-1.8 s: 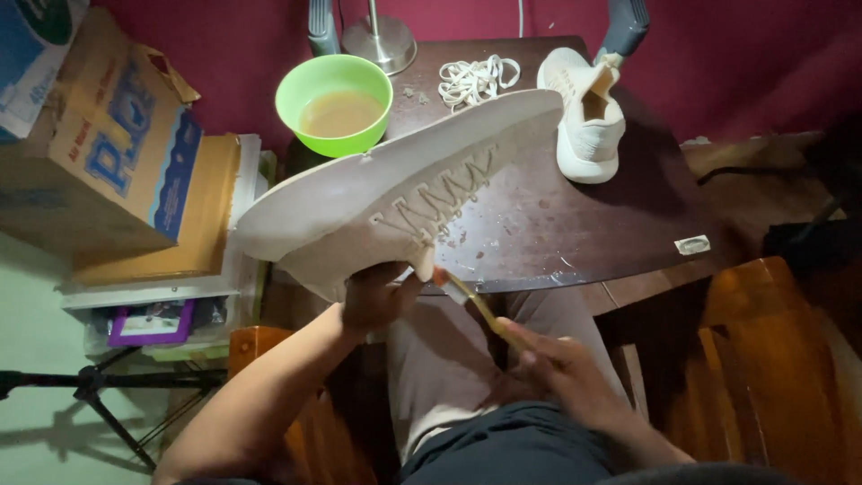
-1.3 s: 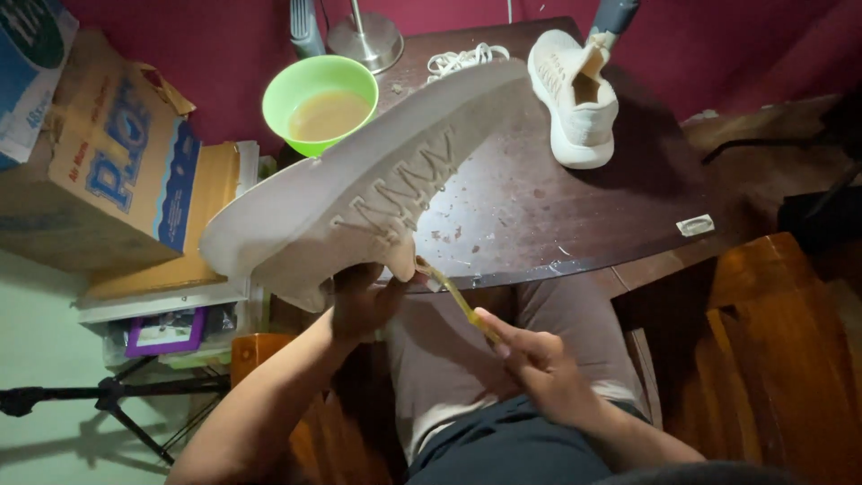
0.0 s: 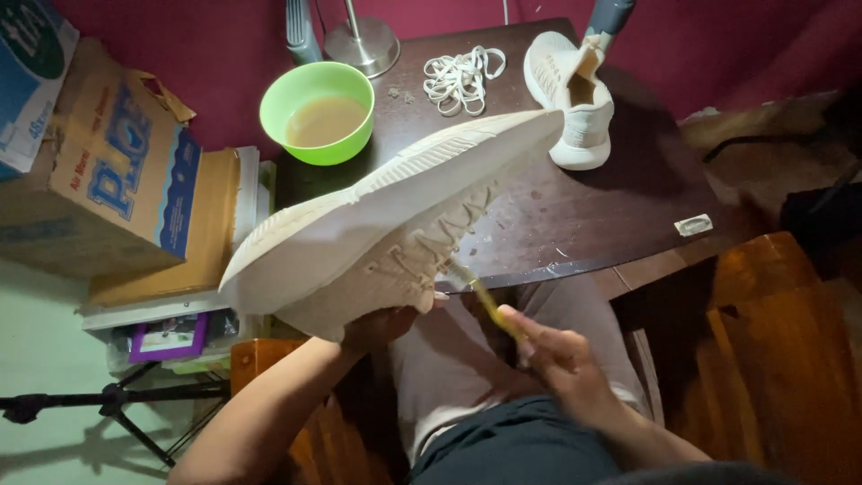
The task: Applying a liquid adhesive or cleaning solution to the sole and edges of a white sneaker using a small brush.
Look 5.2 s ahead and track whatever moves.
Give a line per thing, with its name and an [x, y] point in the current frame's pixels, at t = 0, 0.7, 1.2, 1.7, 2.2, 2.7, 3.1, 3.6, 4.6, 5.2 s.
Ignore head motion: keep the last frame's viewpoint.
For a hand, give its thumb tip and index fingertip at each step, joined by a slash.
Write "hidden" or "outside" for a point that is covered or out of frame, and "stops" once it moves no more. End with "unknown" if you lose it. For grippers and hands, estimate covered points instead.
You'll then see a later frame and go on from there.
white knit sneaker: [384, 222] [378, 205] [367, 210] [372, 201] [367, 204] [414, 182] [387, 178] [406, 191] [412, 187] [421, 197]
yellow toothbrush: [488, 302] [496, 279] [462, 304] [488, 295] [468, 301] [436, 249] [509, 195] [457, 224] [502, 211] [500, 168]
left hand: [436, 278]/[418, 271] [421, 297]/[424, 280] [422, 289]/[420, 245] [414, 282]/[405, 276] [403, 278]/[397, 284] [382, 252]/[356, 204] [376, 249]/[344, 210] [384, 231]/[365, 196] [401, 202]/[373, 190] [455, 249]/[442, 240]
right hand: [525, 346]/[505, 312] [524, 345]/[507, 301] [504, 358]/[487, 318] [531, 340]/[507, 305] [513, 341]/[488, 307] [498, 299]/[487, 265] [517, 264]/[510, 254] [507, 250]/[489, 222] [555, 245]/[526, 209] [545, 207]/[521, 165]

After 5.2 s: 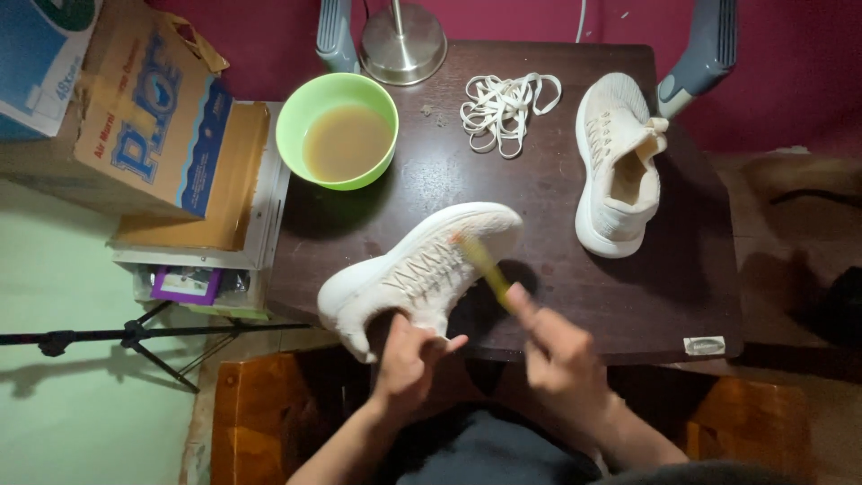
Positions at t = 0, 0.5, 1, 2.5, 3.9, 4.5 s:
white knit sneaker: [415, 272] [440, 273] [458, 306] [426, 350] [356, 309] [315, 318]
yellow toothbrush: [496, 278] [466, 319] [584, 264] [495, 357] [464, 391] [470, 311]
left hand: [435, 335]/[425, 323] [482, 357]/[479, 337] [423, 312]/[417, 312] [411, 273]/[435, 277] [286, 313]/[312, 278] [251, 340]/[267, 297]
right hand: [532, 329]/[516, 287] [526, 366]/[500, 330] [604, 325]/[592, 297] [574, 379]/[518, 365] [528, 398]/[503, 382] [517, 368]/[483, 335]

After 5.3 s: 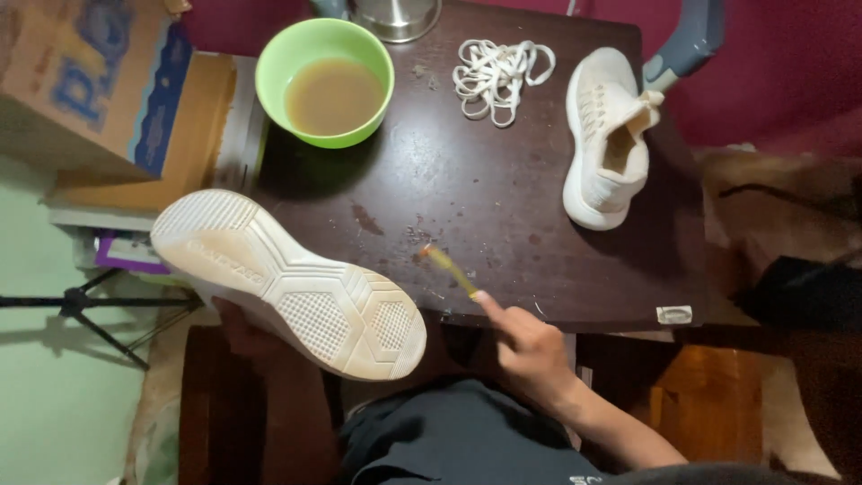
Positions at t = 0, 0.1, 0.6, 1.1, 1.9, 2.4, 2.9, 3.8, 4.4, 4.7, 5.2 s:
white knit sneaker: [288, 283] [292, 275] [310, 281] [267, 280] [364, 272] [348, 275] [474, 260] [535, 147] [567, 133] [583, 129] [564, 134]
white knit sneaker: [607, 137] [607, 137] [607, 137] [607, 137] [607, 137] [607, 137] [607, 137] [611, 135] [706, 189] [725, 229] [722, 230]
yellow toothbrush: [462, 280] [464, 283] [439, 303] [456, 299] [486, 304] [485, 289] [681, 235] [676, 127] outside outside outside
left hand: [223, 300]/[230, 262] [226, 295]/[236, 259] [237, 288]/[266, 254] [303, 259]/[335, 234] [290, 262]/[310, 243] [281, 284]/[286, 265] [452, 312]/[417, 292] [497, 162]/[505, 156] [532, 151]/[531, 155] [550, 150]/[552, 150] [525, 183]/[588, 155]
right hand: [507, 335]/[479, 296] [509, 332]/[486, 306] [491, 344]/[463, 321] [503, 340]/[484, 315] [522, 333]/[512, 312] [516, 319]/[505, 286] [632, 265]/[661, 288] [592, 178]/[641, 183] [725, 260]/[759, 264] [764, 312]/[785, 299] [810, 281]/[776, 265]

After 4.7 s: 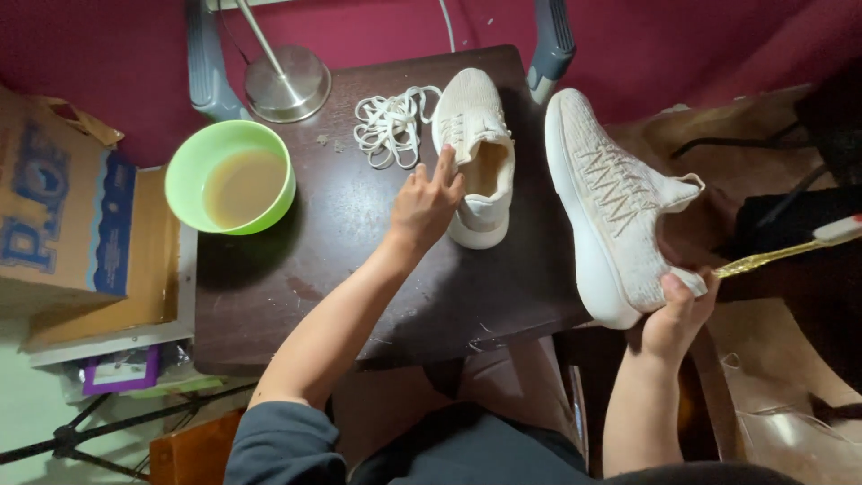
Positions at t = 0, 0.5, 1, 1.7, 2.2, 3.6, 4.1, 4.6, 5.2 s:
white knit sneaker: [473, 156] [458, 166] stops
white knit sneaker: [620, 213] [586, 223] [590, 237] [328, 381] [325, 337] [315, 323] [316, 321] [329, 319] [328, 316]
yellow toothbrush: [784, 252] [721, 254] [719, 260] [348, 233] [315, 205] [248, 180] [236, 176] [251, 167] [255, 183]
left hand: [448, 183]/[450, 183] [431, 219]/[474, 181] [353, 399]/[370, 360] [264, 402]/[324, 309] [268, 400]/[310, 307] [275, 369]/[312, 312] [272, 365]/[308, 295] [295, 356]/[317, 295] [293, 351]/[314, 298]
right hand: [670, 283]/[690, 264] [657, 254]/[636, 243] [690, 318]/[660, 256] [368, 312]/[379, 281] [335, 254]/[346, 245] [272, 164]/[287, 174] [264, 169]/[276, 172] [298, 184]/[264, 152] [306, 193]/[266, 175]

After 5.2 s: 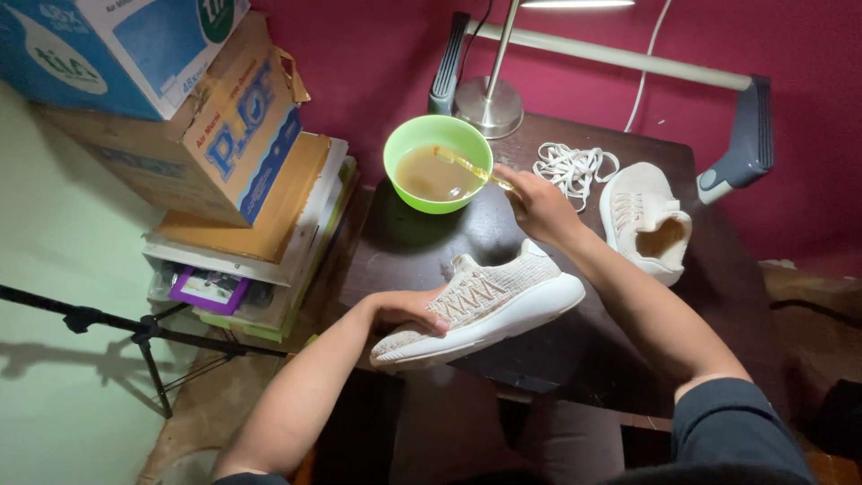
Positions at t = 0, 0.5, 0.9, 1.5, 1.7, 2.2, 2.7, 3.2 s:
yellow toothbrush: [475, 170] [476, 169] [474, 166] [479, 158] [484, 147] [475, 145] [477, 165] [467, 170]
right hand: [509, 193]/[492, 166] [511, 196]/[493, 167] [513, 197]/[492, 172] [525, 194]/[498, 170] [527, 192]/[500, 167] [525, 187]/[497, 161] [515, 195]/[494, 168] [508, 197]/[483, 180]

